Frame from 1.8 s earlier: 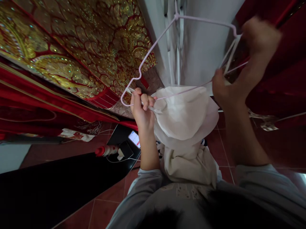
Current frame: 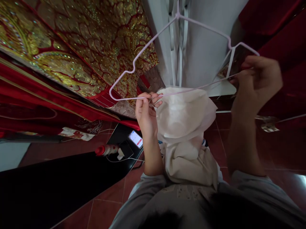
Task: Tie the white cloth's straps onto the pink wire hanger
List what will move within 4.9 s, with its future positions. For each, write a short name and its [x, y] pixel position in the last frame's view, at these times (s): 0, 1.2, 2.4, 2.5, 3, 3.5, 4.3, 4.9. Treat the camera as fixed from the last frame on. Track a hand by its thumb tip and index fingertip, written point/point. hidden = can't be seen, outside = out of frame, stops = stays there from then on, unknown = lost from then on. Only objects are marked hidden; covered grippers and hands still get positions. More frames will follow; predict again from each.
white cloth with straps: [183, 122] [182, 125] [178, 125] [177, 124] [178, 124] [185, 123] [184, 123] [179, 125]
left hand: [148, 95]/[150, 98] [147, 94]/[151, 97] [144, 76]/[137, 66] [142, 72]/[138, 65] [126, 87]/[133, 88] [128, 88]/[138, 94] [131, 92]/[140, 97] [145, 103]/[147, 101]
right hand: [231, 76]/[231, 67] [198, 99]/[201, 77] [187, 103]/[185, 95] [187, 104]/[185, 95] [185, 105]/[182, 93] [248, 65]/[262, 37] unknown

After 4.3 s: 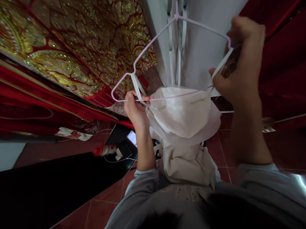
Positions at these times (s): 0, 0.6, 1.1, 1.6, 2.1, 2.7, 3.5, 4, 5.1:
white cloth with straps: [183, 123] [178, 126] [173, 123] [178, 124] [184, 122] [172, 124] [177, 125] [182, 124] [174, 123]
left hand: [129, 91]/[139, 97] [144, 103]/[146, 101] [117, 95]/[122, 91] [133, 91]/[141, 98] [135, 91]/[142, 99] [109, 99]/[102, 96] [133, 88]/[138, 92] [130, 86]/[135, 92] [101, 95]/[103, 87]

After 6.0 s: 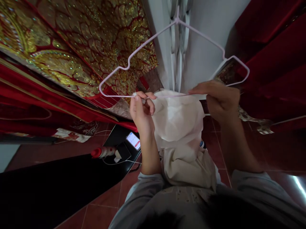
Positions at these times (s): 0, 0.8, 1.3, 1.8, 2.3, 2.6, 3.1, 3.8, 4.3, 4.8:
pink wire hanger: [176, 64] [184, 62] [183, 63] [183, 62] [184, 62] [181, 63] [189, 61] [182, 63] [174, 65] [177, 65]
white cloth with straps: [179, 126] [188, 125] [177, 126] [175, 126] [177, 127] [180, 126] [185, 124] [183, 125] [182, 125] [179, 125]
left hand: [137, 90]/[146, 99] [144, 93]/[151, 101] [141, 103]/[145, 97] [115, 95]/[108, 89] [125, 80]/[124, 76] [138, 87]/[139, 90] [144, 90]/[146, 92] [135, 87]/[137, 90] [130, 85]/[133, 89] [136, 86]/[137, 91]
right hand: [207, 94]/[188, 95] [213, 80]/[207, 70] [199, 97]/[189, 95] [198, 97]/[191, 97] [193, 99]/[190, 97] [192, 99]/[188, 96] [201, 89]/[215, 62] [244, 63]/[245, 64] [207, 71]/[209, 62] [184, 101]/[174, 94]

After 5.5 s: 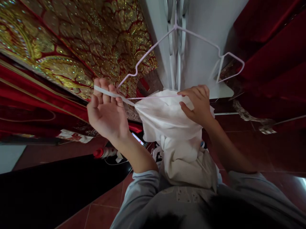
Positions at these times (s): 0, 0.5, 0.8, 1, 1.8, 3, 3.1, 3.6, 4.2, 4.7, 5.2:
white cloth with straps: [174, 125] [176, 127] [181, 127] [180, 126] [174, 125] [177, 127] [181, 127] [182, 126] [178, 127] [173, 125] [178, 126]
left hand: [92, 92]/[99, 82] [138, 87]/[142, 91] [138, 87]/[139, 93] [138, 89]/[138, 94] [111, 103]/[108, 97] [126, 92]/[137, 98] [126, 91]/[135, 98] [128, 92]/[137, 99] [141, 106]/[148, 109] [119, 96]/[113, 89] [130, 94]/[135, 95]
right hand: [181, 102]/[178, 96] [197, 95]/[195, 86] [208, 87]/[200, 90] unknown

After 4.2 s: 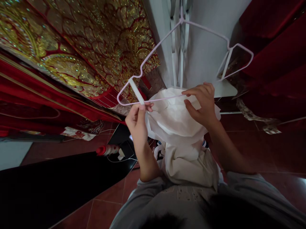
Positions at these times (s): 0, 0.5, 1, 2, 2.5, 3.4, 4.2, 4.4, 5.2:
white cloth with straps: [180, 125] [175, 124] [179, 125] [184, 121] [178, 124] [175, 122] [190, 120] [187, 122] [178, 123]
left hand: [143, 105]/[150, 108] [121, 94]/[115, 87] [131, 92]/[137, 94] [137, 93]/[139, 96] [141, 103]/[142, 99] [142, 96]/[139, 91] [143, 96]/[146, 100] [143, 96]/[146, 99] [153, 104]/[157, 108]
right hand: [185, 100]/[181, 95] [183, 102]/[180, 95] [214, 83]/[218, 73] [262, 66]/[294, 45] [181, 102]/[181, 96] [182, 102]/[181, 96] [229, 62]/[232, 55] [219, 64]/[226, 59] [186, 102]/[184, 93]

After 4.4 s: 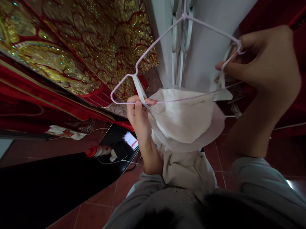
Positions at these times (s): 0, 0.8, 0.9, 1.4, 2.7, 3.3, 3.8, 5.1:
pink wire hanger: [183, 64] [188, 64] [190, 61] [187, 61] [187, 62] [185, 62] [189, 63] [184, 62]
white cloth with straps: [185, 127] [175, 128] [173, 128] [173, 128] [186, 127] [174, 128] [175, 129] [183, 128]
left hand: [139, 97]/[142, 100] [150, 107]/[153, 111] [130, 104]/[139, 103] [144, 95]/[155, 96] [143, 93]/[152, 103] [125, 104]/[129, 104] unknown
right hand: [220, 69]/[227, 64] [184, 105]/[183, 97] [185, 106]/[184, 97] [183, 108]/[182, 97] [284, 84]/[302, 72] [186, 109]/[186, 97] [187, 105]/[188, 98] [216, 69]/[232, 38]

